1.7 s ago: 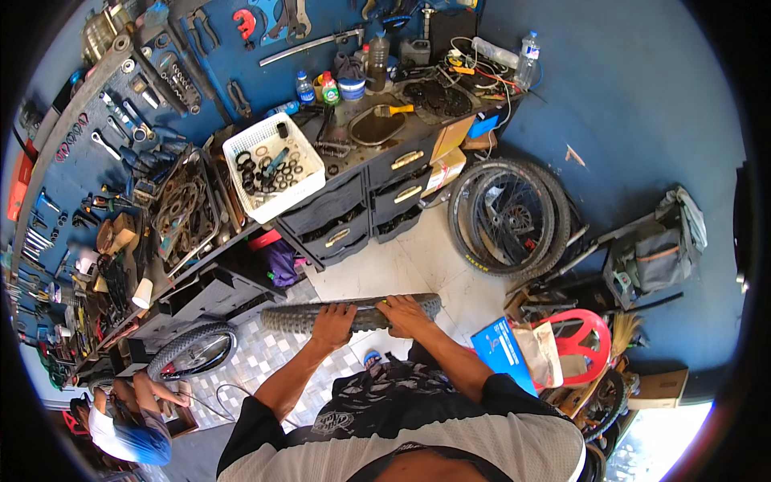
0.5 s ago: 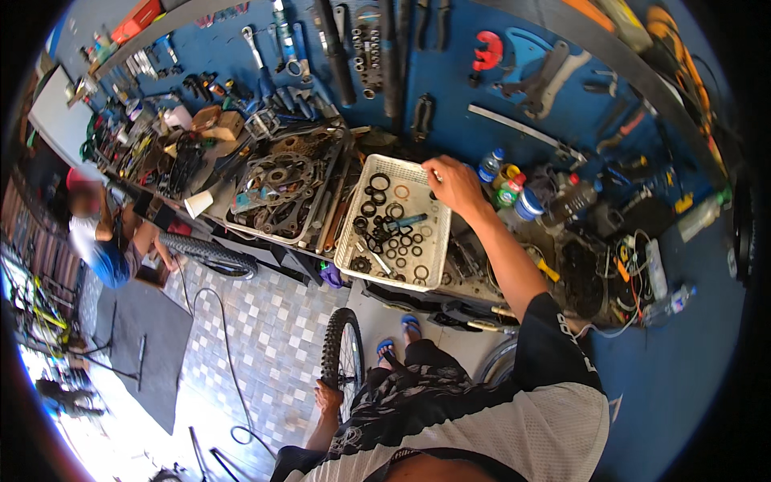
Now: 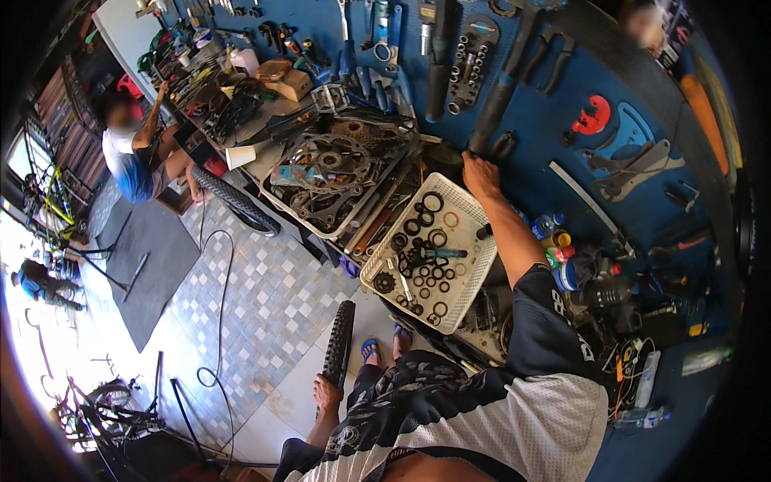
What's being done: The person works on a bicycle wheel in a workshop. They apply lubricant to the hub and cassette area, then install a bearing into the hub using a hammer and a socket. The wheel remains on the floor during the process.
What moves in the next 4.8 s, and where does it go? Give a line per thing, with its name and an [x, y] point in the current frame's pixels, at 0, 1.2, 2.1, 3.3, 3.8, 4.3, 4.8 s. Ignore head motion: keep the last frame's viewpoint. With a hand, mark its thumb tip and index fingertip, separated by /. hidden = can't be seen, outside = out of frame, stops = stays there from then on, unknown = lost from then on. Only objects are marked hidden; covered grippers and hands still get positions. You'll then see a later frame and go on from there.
dark olive rag: [442, 157] [465, 154] [484, 164] hidden hidden hidden hidden
left hand: [339, 390]/[321, 379] [337, 380]/[318, 367] [340, 378]/[321, 366] [337, 361]/[311, 341] [350, 371]/[323, 351] [344, 395]/[321, 381] [322, 393]/[304, 380]
right hand: [467, 168]/[466, 155] [488, 107]/[477, 105] [492, 117]/[482, 123] [511, 353]/[515, 349] [524, 340]/[526, 336] [477, 311]/[481, 306] [419, 296]/[423, 291]

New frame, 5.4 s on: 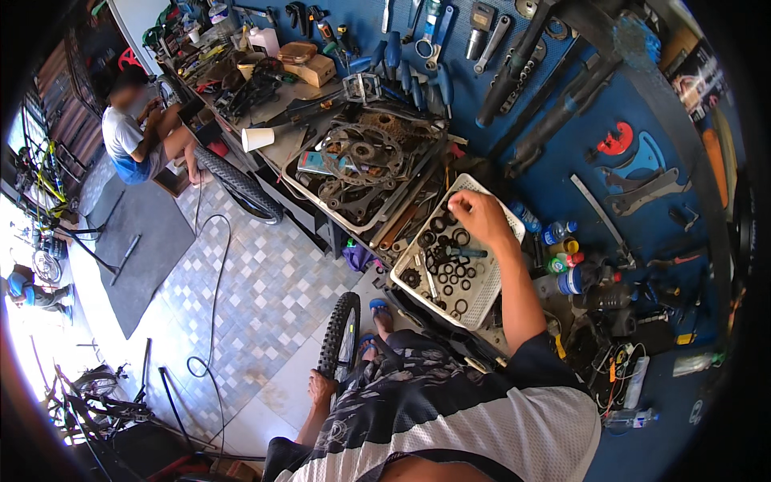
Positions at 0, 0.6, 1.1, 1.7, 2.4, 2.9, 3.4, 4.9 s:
bicycle wheel with knobby tire and disc rotor: [340, 349] [342, 345] [340, 347] [339, 359] [362, 405] outside outside outside
dark olive rag: [472, 166] [470, 167] [486, 164] [564, 285] [563, 401] [548, 436] [541, 443] [508, 439]
left hand: [336, 382]/[317, 373] [340, 376]/[320, 367] [338, 376]/[319, 369] [337, 385]/[315, 371] [339, 422]/[330, 410] outside unknown
right hand: [453, 207]/[455, 208] [484, 179]/[482, 163] [508, 152]/[501, 156] [606, 259]/[584, 238] [569, 389]/[573, 365] [554, 413]/[547, 407] [531, 431]/[524, 425] [491, 420]/[492, 413]

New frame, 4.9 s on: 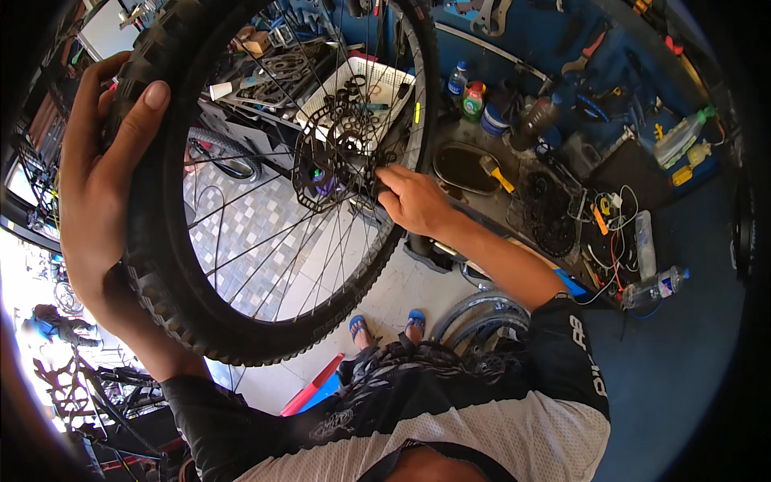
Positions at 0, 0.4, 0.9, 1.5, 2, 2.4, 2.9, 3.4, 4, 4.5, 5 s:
bicycle wheel with knobby tire and disc rotor: [301, 163] [307, 160] [320, 154] [325, 152] [326, 157] [316, 160] [313, 161] [310, 164] [313, 165] [315, 172] [306, 181]
dark olive rag: [388, 187] [423, 232] [374, 184] [402, 176] [386, 211] [395, 167] [407, 226] [394, 172] [422, 237] [426, 175] [445, 233]
left hand: [162, 76]/[141, 61] [157, 74]/[141, 58] [158, 58]/[136, 46] [154, 63]/[137, 51] [151, 70]/[133, 54] [160, 69]/[140, 57] [162, 78]/[148, 63] [161, 72]/[151, 64] [159, 84]/[145, 71] [158, 91]/[144, 72] [165, 171]/[126, 115]
right hand: [382, 191]/[378, 180] [431, 175]/[429, 193] [369, 173]/[369, 153] [412, 190]/[400, 162] [386, 198]/[378, 177] [402, 182]/[382, 164] [407, 163]/[406, 180] [404, 188]/[387, 164] [412, 169]/[404, 183] [411, 186]/[386, 169] [443, 187]/[437, 193]

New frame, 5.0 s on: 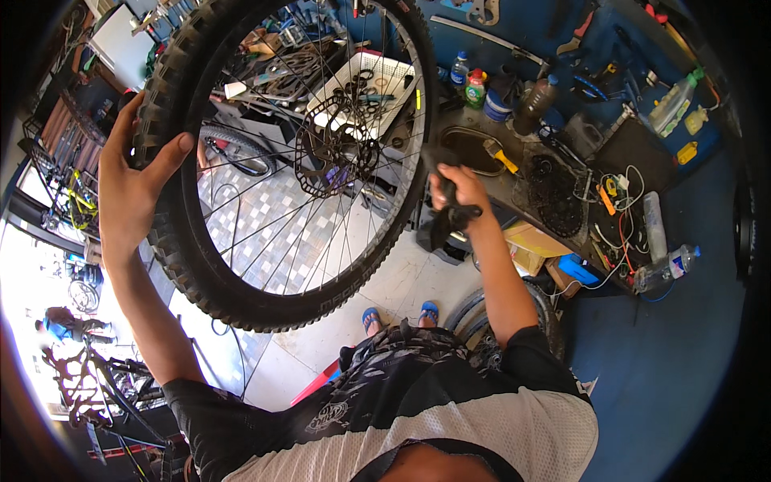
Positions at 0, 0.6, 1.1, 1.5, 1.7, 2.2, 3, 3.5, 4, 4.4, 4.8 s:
bicycle wheel with knobby tire and disc rotor: [307, 151] [280, 259] [297, 289] [292, 290] [295, 291] [294, 288] [288, 277] [281, 154] [287, 143] [289, 139] [296, 137]
dark olive rag: [446, 211] [502, 293] [521, 342] [427, 243] [282, 219] [398, 272] [509, 317] [469, 250] [383, 170] [389, 146] [384, 203]
left hand: [185, 138]/[151, 96] [261, 240]/[269, 205] [288, 296]/[292, 288] [273, 293]/[257, 312] [291, 309]/[264, 309] [299, 325]/[277, 323] [238, 267]/[229, 250] [140, 244]/[116, 209] [164, 201]/[147, 164] [170, 190]/[150, 152] [174, 192]/[154, 156]
right hand: [442, 167]/[437, 173] [498, 279]/[501, 274] [512, 339]/[523, 329] [428, 253]/[426, 231] [290, 238]/[273, 214] [152, 315]/[143, 302] [503, 325]/[511, 320] [463, 258]/[472, 245] [402, 188]/[390, 167] [387, 155]/[373, 143] [384, 148]/[381, 154]

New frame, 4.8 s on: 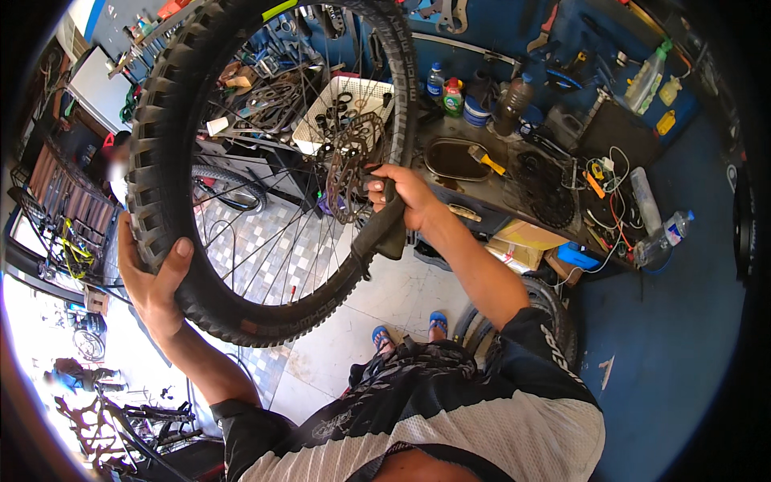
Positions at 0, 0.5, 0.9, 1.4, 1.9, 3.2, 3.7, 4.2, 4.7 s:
bicycle wheel with knobby tire and disc rotor: [295, 171] [300, 170] [296, 174] [294, 176] [295, 176] [282, 169] [275, 175] [266, 185] [264, 192]
dark olive rag: [383, 223] [386, 220] [387, 175] [365, 192] [406, 223] [523, 207] [535, 184] [516, 169] [516, 169]
left hand: [183, 239]/[155, 203] [181, 246]/[141, 206] [183, 248]/[138, 211] [182, 254]/[135, 220] [179, 256]/[138, 223] [142, 257]/[118, 242] [113, 280]/[86, 268] [109, 303]/[80, 307] [114, 324]/[89, 328]
right hand: [376, 170]/[374, 176] [383, 177]/[378, 182] [388, 182]/[371, 169] [372, 195]/[365, 177] [409, 179]/[409, 196] [522, 196]/[529, 183] [528, 194]/[533, 180] [470, 124]/[471, 116] [458, 129]/[460, 125]

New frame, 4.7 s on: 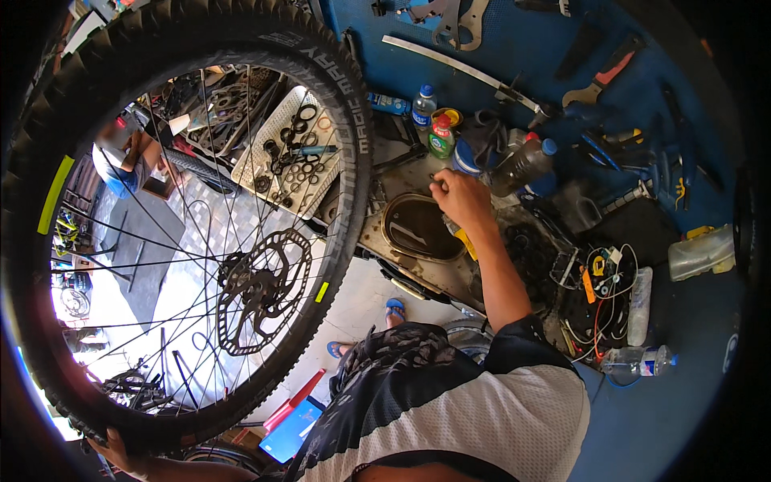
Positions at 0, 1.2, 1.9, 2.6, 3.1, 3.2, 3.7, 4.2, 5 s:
bicycle wheel with knobby tire and disc rotor: [202, 247] [206, 252] [206, 248] [207, 250] [211, 248] [216, 252] [207, 259] [191, 287] [182, 327]
blue grease tub lid: [472, 154] [474, 147] [479, 128] stops
left hand: [99, 413]/[81, 401] [102, 410]/[83, 402] [100, 412]/[82, 403] [101, 407]/[82, 398] [98, 408]/[79, 396] [96, 408]/[77, 394] [94, 398]/[75, 379] [94, 390]/[71, 354] [102, 382]/[75, 343]
right hand: [437, 187]/[443, 180] [476, 152]/[482, 149] [490, 118]/[490, 121] [462, 176]/[478, 148] [461, 180]/[475, 178] [461, 179]/[475, 176] [463, 178]/[480, 163] [400, 262]/[402, 222] [310, 305]/[283, 275]

